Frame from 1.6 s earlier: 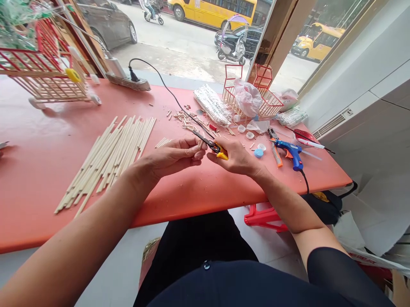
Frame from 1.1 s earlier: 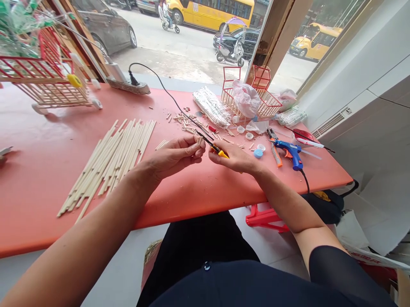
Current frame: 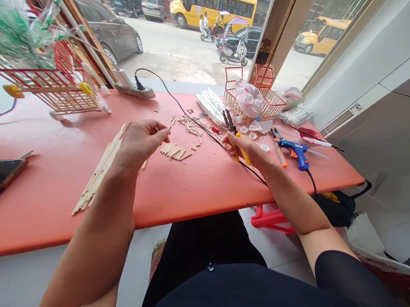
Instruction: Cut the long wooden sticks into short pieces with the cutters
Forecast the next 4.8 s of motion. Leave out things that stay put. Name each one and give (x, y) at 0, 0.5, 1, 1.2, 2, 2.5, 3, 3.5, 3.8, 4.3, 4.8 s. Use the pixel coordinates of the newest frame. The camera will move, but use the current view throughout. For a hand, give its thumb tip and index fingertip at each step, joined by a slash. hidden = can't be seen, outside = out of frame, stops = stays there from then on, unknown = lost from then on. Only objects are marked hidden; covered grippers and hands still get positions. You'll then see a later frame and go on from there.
yellow-handled cutters: (234, 136) (230, 139) (229, 138) (230, 136) (229, 137) (229, 135) (229, 137) (229, 140) (230, 142) (233, 130) (261, 113)
left hand: (170, 132)/(170, 137) (162, 147)/(159, 147) (157, 146)/(159, 146) (159, 144)/(160, 144) (155, 141)/(165, 135) (155, 152)/(165, 138) (158, 151)/(168, 141) (160, 150)/(169, 144) (160, 149)/(169, 140) (151, 143)/(152, 133) (147, 132)/(144, 130)
right hand: (223, 130)/(224, 143) (219, 136)/(222, 147) (218, 139)/(221, 147) (219, 137)/(223, 145) (218, 137)/(222, 145) (218, 134)/(224, 145) (217, 139)/(222, 147) (219, 144)/(221, 151) (221, 146)/(220, 151) (228, 128)/(226, 139) (266, 97)/(246, 115)

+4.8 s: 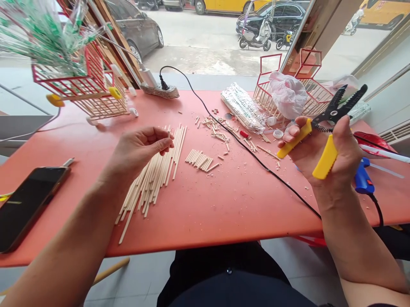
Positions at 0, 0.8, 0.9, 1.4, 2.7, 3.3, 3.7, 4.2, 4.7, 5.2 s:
yellow-handled cutters: (325, 125) (337, 125) (336, 125) (356, 124) outside outside (397, 124) (401, 123) (387, 123) (379, 123)
left hand: (175, 144)/(172, 140) (176, 145)/(174, 142) (176, 145)/(175, 143) (174, 144)/(175, 144) (286, 154)/(291, 152) (280, 151)/(276, 149) (264, 149)/(263, 146) (258, 147)/(258, 155) unknown
right hand: (340, 104)/(298, 125) (358, 105)/(315, 120) (359, 106)/(315, 119) outside/(341, 113) outside outside/(389, 110) outside/(378, 112) outside/(379, 111) outside/(365, 111) outside/(338, 115)

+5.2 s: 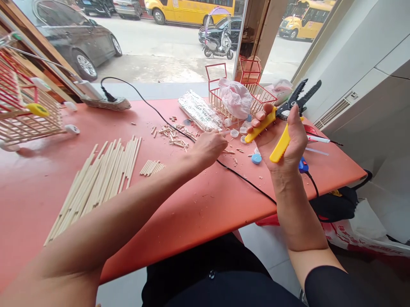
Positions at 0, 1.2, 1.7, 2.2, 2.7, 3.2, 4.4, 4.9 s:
yellow-handled cutters: (284, 113) (196, 143) (188, 149) (195, 147) (194, 148) (192, 153) (194, 143) (190, 146)
thin wooden stick: hidden (183, 162) (177, 159) (183, 161) (182, 161) (181, 162) (148, 140) (180, 158)
left hand: (215, 146)/(219, 154) (185, 171)/(196, 174) (182, 168)/(188, 179) (183, 174)/(195, 173) (182, 173)/(192, 175) (184, 173)/(188, 179) (160, 152)/(163, 154) (183, 172)/(188, 176)
right hand: (300, 99)/(260, 110) (175, 154)/(190, 154) (164, 163)/(181, 157) (170, 161)/(185, 154) (168, 161)/(186, 154) (166, 167)/(183, 159) (177, 143)/(180, 148) (193, 126)/(172, 151)

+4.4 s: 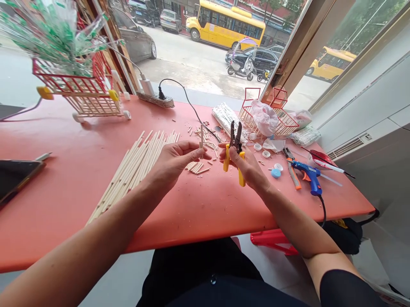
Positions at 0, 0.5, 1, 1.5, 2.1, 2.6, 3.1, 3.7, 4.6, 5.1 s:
yellow-handled cutters: (234, 149) (230, 151) (230, 147) (235, 149) (232, 161) (228, 164) (227, 164) (230, 166) stops
thin wooden stick: (202, 139) (222, 159) (219, 156) (209, 145) (211, 145) (215, 150) (217, 151) (221, 153) stops
left hand: (212, 151)/(208, 153) (227, 170)/(224, 175) (225, 164)/(223, 172) (217, 155)/(211, 160) (219, 155)/(213, 161) (221, 160)/(215, 164) (221, 164)/(214, 166) (224, 166)/(219, 167) stops
right hand: (227, 146)/(218, 150) (240, 136)/(212, 152) (230, 143)/(208, 152) (232, 147)/(228, 160) (223, 168)/(234, 174) (218, 168)/(224, 172) (217, 170)/(229, 173) (221, 173)/(232, 175) (221, 175)/(233, 178) (222, 174)/(231, 175)

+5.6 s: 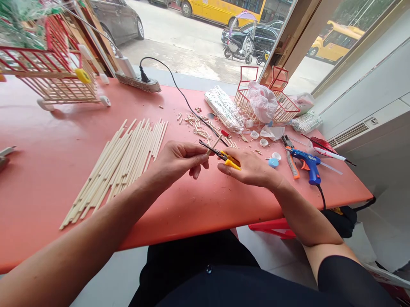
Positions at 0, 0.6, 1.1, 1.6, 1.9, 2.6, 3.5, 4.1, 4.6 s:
yellow-handled cutters: (225, 159) (225, 160) (234, 145) (229, 151) (229, 150) (235, 146) (326, 108) (275, 124) (260, 128)
left hand: (216, 158)/(213, 159) (219, 158)/(212, 162) (206, 146)/(202, 151) (168, 142)/(165, 147) (167, 144)/(166, 147) (168, 144)/(169, 146) (171, 135)/(172, 136) (184, 144)/(185, 147) (189, 149)/(190, 153)
right hand: (215, 167)/(228, 166) (217, 166)/(233, 168) (221, 146)/(236, 155) (217, 155)/(229, 160) (218, 156)/(228, 160) (223, 149)/(232, 154) (354, 91)/(289, 99) (266, 128)/(269, 130) (259, 139)/(263, 130)

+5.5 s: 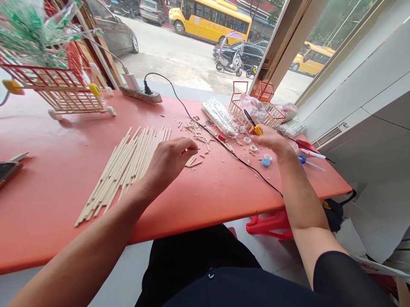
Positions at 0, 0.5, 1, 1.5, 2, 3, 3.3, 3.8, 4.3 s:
yellow-handled cutters: (255, 128) (216, 148) (222, 141) (228, 146) (219, 153) (223, 148) (223, 147) (220, 150) (219, 150)
thin wooden stick: hidden hidden (214, 150) (214, 154) (210, 158) (208, 153) (203, 148) (210, 157) (209, 158)
left hand: (195, 150)/(196, 154) (210, 162)/(215, 164) (211, 159)/(210, 161) (216, 167)/(214, 167) (214, 172)/(212, 174) (213, 163)/(210, 157) (209, 157)/(199, 145) (220, 160)/(205, 149) (220, 160)/(205, 149)
right hand: (248, 138)/(249, 135) (212, 170)/(217, 166) (214, 145)/(212, 152) (212, 152)/(217, 145) (211, 159)/(214, 153) (210, 153)/(214, 149) (208, 154)/(213, 148) (207, 157)/(213, 153) (205, 157)/(212, 150)

